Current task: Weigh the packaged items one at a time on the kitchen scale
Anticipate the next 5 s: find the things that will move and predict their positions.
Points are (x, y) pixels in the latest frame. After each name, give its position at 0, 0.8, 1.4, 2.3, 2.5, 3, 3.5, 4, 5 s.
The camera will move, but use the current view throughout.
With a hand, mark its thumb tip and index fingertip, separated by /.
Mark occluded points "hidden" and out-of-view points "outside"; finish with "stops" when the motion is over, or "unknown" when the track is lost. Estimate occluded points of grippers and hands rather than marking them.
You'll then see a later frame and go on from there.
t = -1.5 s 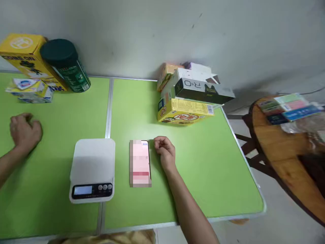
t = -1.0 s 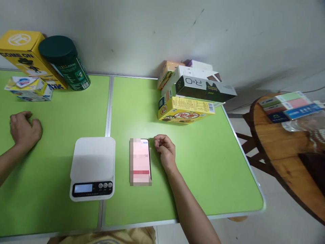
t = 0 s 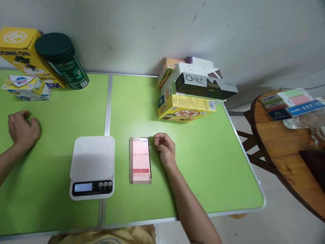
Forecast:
left hand: (34, 121)/(30, 113) (34, 120)/(30, 113) (34, 121)/(30, 113) (34, 120)/(31, 114) (35, 120)/(30, 113) (35, 127)/(33, 122) (21, 166)/(17, 158) (32, 175)/(30, 167) (30, 181)/(29, 172)
right hand: (158, 147)/(155, 138) (158, 147)/(155, 138) (158, 147)/(155, 138) (157, 147)/(155, 138) (156, 147)/(154, 139) (161, 162)/(161, 155) (131, 164)/(150, 151) (130, 163)/(146, 150) (128, 172)/(148, 157)

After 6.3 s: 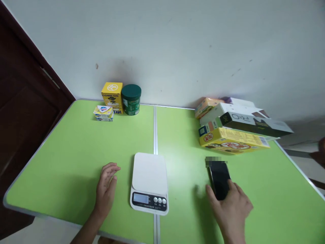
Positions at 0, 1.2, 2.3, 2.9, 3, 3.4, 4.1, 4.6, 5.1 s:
yellow and white soap box: (104, 110) (134, 140) (154, 172) (154, 172) (154, 172) (154, 172) (153, 171) (160, 172) (194, 145)
left hand: (116, 174)/(118, 169) (123, 157)/(120, 147) (123, 185)/(122, 168) (127, 185)/(127, 168) (128, 185)/(130, 169) (131, 181)/(130, 164) (137, 178)/(136, 163) (147, 179)/(143, 163) unknown
right hand: (207, 183)/(224, 177) (145, 168)/(148, 142) (188, 204)/(189, 181) (183, 198)/(182, 176) (181, 198)/(181, 176) (177, 198)/(175, 171) (169, 191)/(170, 169) (174, 195)/(178, 171) (201, 158)/(206, 149)

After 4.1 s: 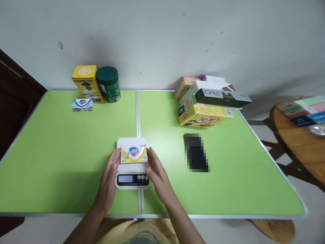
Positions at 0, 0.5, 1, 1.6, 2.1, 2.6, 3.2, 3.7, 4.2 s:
yellow and white soap box: (134, 153) (141, 153) (173, 124) (179, 116) (174, 118) stops
white and blue soap box: (83, 104) (83, 104) (83, 104) (83, 104) (83, 104) (83, 105) (111, 131) (133, 153) (133, 153)
left hand: (115, 161)/(117, 149) (125, 160)/(124, 147) unknown
right hand: (147, 167)/(150, 148) (151, 170)/(156, 149) (176, 134)/(183, 127) (176, 129)/(182, 122) (132, 123)/(131, 113) (85, 104)/(87, 103) (122, 151)/(122, 129) (153, 176)/(155, 154) (165, 175)/(165, 153)

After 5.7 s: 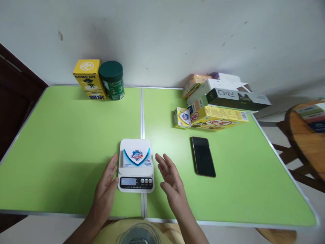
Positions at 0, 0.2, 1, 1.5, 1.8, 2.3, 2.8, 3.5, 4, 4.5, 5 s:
white and blue soap box: (137, 157) (138, 156) (189, 112) stops
dark green canister: (113, 81) (113, 81) (113, 81) (113, 81) (113, 81) (119, 85) (138, 128) (139, 149) stops
left hand: (119, 173)/(117, 156) (126, 172)/(123, 154) (189, 99)/(193, 99) (141, 107)/(143, 101) (111, 95)/(105, 86) (118, 100)/(109, 84) (120, 153)/(114, 129) (93, 170)/(80, 149) (92, 171)/(82, 149) (93, 171)/(84, 150) (128, 174)/(118, 144)
right hand: (159, 181)/(163, 156) (152, 181)/(156, 156) (179, 128)/(198, 119) (152, 126)/(158, 110) (126, 97)/(128, 84) (121, 94)/(122, 80) (131, 145)/(147, 118) (182, 169)/(192, 148) (180, 170)/(190, 148) (176, 170)/(186, 148) (140, 174)/(160, 137)

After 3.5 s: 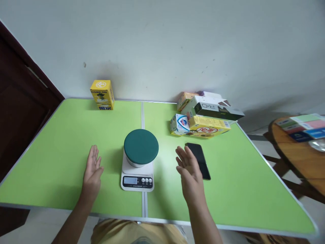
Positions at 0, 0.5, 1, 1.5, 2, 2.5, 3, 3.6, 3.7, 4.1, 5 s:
dark green canister: (141, 148) (141, 148) (141, 148) (142, 148) (163, 106) (177, 100) stops
tall yellow carton with round logo: (103, 94) (103, 94) (103, 94) (103, 94) (103, 94) (103, 94) (103, 94) (105, 94) (106, 95) (134, 121) (143, 145)
left hand: (103, 163)/(94, 146) (103, 163)/(95, 145) (104, 163)/(97, 146) (133, 165)/(125, 142) (160, 109)/(159, 93) (176, 98)/(176, 90) (142, 115)/(138, 105) (103, 103)/(100, 89) (104, 103)/(101, 89) (120, 148)/(120, 118) (102, 175)/(94, 146)
right hand: (177, 163)/(185, 146) (175, 164)/(183, 146) (172, 164)/(180, 147) (143, 164)/(158, 136) (161, 109)/(175, 94) (176, 102)/(188, 92) (146, 110)/(147, 100) (106, 103)/(110, 88) (106, 104)/(109, 89) (142, 141)/(136, 110) (185, 178)/(195, 153)

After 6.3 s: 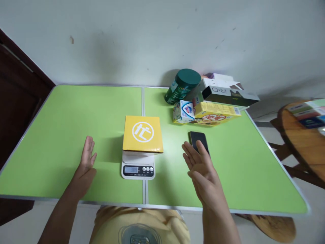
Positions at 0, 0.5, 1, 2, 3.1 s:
tall yellow carton with round logo: (143, 136) (150, 130) (176, 100) (250, 112) (282, 123)
left hand: (98, 167)/(89, 137) (140, 161)/(135, 126) (171, 117)/(167, 88) (238, 146)/(230, 101) (278, 147)/(266, 114)
right hand: (186, 168)/(196, 141) (160, 163)/(169, 127) (188, 113)/(185, 91) (264, 138)/(264, 111) (302, 139)/(299, 126)

